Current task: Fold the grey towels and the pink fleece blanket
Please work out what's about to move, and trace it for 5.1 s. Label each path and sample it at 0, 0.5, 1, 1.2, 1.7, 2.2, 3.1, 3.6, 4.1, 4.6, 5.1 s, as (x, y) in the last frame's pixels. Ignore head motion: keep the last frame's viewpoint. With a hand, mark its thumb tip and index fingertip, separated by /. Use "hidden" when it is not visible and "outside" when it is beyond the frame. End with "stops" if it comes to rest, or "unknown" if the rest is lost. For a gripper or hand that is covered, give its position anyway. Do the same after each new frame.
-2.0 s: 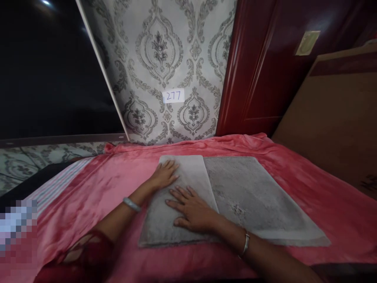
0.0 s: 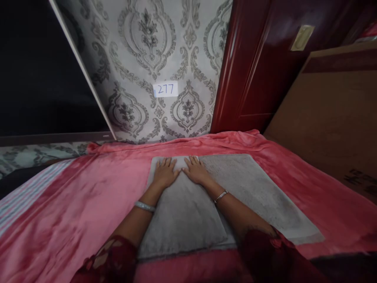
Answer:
grey towel: (219, 201) (219, 201) (219, 201) (219, 201) (219, 201) (219, 201) (218, 200) (219, 201) (212, 201) (207, 203) (208, 196)
left hand: (179, 169)/(175, 160) (164, 199)/(158, 181) (165, 207)/(163, 187) (165, 207)/(164, 187) (164, 206)/(158, 187) (165, 204)/(159, 186) (150, 259)/(149, 227) (135, 257)/(149, 225) (133, 253)/(145, 227) (187, 176)/(190, 167) (193, 154)/(189, 155)
right hand: (182, 168)/(185, 159) (183, 169)/(185, 159) (175, 172)/(174, 163) (185, 164)/(186, 155) (159, 177)/(155, 168) (188, 181)/(188, 169) (205, 194)/(201, 179) (209, 205)/(202, 190) unknown

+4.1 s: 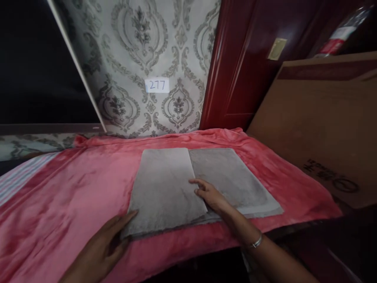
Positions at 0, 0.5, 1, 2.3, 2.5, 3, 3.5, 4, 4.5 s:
grey towel: (197, 187) (193, 190) (195, 185) (188, 184) (189, 183) (190, 181) (193, 184) (189, 186) (180, 186)
left hand: (124, 234)/(135, 211) (176, 167)/(179, 159) (183, 149)/(179, 150) (184, 148)/(181, 150) (184, 147)/(181, 149) (189, 166)/(186, 156) (190, 170)/(189, 160) (191, 169)/(193, 163) (182, 161)/(183, 155)

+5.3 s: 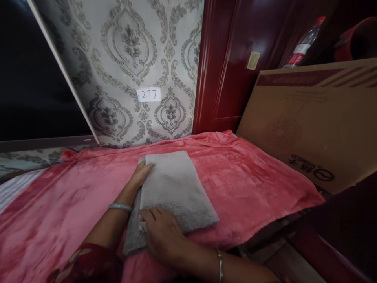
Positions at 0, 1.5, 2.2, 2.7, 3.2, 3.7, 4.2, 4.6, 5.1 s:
left hand: (156, 165)/(156, 163) (144, 168)/(145, 162) (146, 168)/(144, 161) (145, 169)/(145, 161) (151, 171)/(151, 160) (167, 215)/(166, 191) (167, 217)/(165, 191) (166, 223)/(166, 195) (169, 232)/(168, 198)
right hand: (147, 234)/(139, 223) (139, 234)/(135, 237) (161, 203)/(155, 190) (145, 254)/(135, 228) (156, 225)/(147, 208) (170, 184)/(163, 174) (172, 164)/(170, 157) (147, 183)/(139, 176) (145, 168)/(141, 162)

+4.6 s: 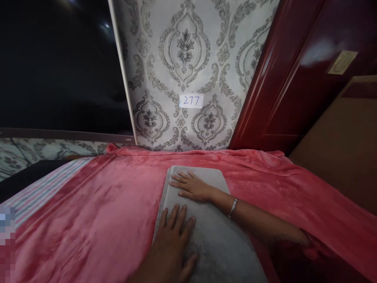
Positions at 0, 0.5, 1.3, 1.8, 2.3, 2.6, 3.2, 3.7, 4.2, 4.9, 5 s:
left hand: (193, 259)/(197, 220) (194, 269)/(197, 222) (194, 249)/(196, 217) (193, 244)/(193, 212) (219, 218)/(222, 207) (228, 210)/(233, 195) (218, 178)/(218, 171) (223, 171)/(216, 171) (222, 170)/(217, 172) (210, 192)/(211, 179) (210, 192)/(211, 179)
right hand: (176, 196)/(168, 185) (174, 175)/(170, 167) (206, 211)/(199, 192) (209, 238)/(200, 210) outside/(200, 246) outside/(204, 247) outside/(202, 244) outside/(206, 245) outside/(204, 243) outside/(200, 249) outside/(201, 250)

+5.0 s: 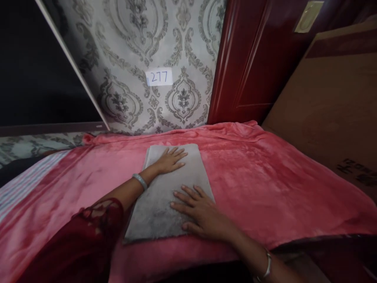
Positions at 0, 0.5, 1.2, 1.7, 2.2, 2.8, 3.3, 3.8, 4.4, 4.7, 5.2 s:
left hand: (185, 164)/(187, 154) (177, 166)/(179, 155) (162, 184)/(167, 178) (157, 230)/(171, 212) (164, 231)/(172, 214) (154, 233)/(168, 213) (157, 236)/(170, 210) (162, 238)/(174, 211) (149, 222)/(158, 208) (143, 212)/(149, 207) (137, 194)/(145, 191)
right hand: (181, 229)/(170, 206) (162, 238)/(150, 216) (168, 210)/(159, 208) (153, 192)/(144, 180) (148, 158)/(146, 151) (148, 155)/(146, 148) (140, 175)/(135, 170) (148, 156)/(143, 148) (147, 165)/(145, 153) (158, 205)/(156, 183) (145, 234)/(139, 207)

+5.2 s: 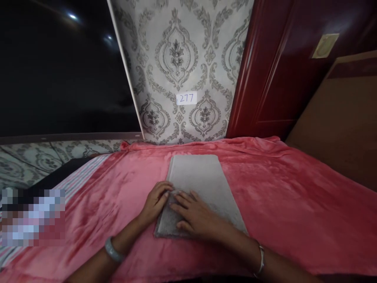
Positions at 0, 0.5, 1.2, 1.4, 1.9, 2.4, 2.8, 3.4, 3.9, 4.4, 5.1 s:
left hand: (168, 192)/(174, 191) (185, 171)/(184, 162) (191, 166)/(189, 158) (207, 201)/(217, 192) (200, 166)/(202, 159) (199, 170)/(199, 161) (220, 243)/(238, 223) (219, 243)/(236, 225) (222, 244)/(233, 226) (187, 267)/(201, 232) (192, 252)/(200, 239)
right hand: (175, 229)/(168, 205) (169, 240)/(159, 214) (174, 242)/(162, 216) (186, 254)/(172, 229) (191, 263)/(176, 232) (201, 237)/(188, 216) (206, 185)/(199, 176) (204, 163)/(202, 157) (205, 162)/(203, 157) (180, 212)/(167, 202) (174, 164)/(170, 159)

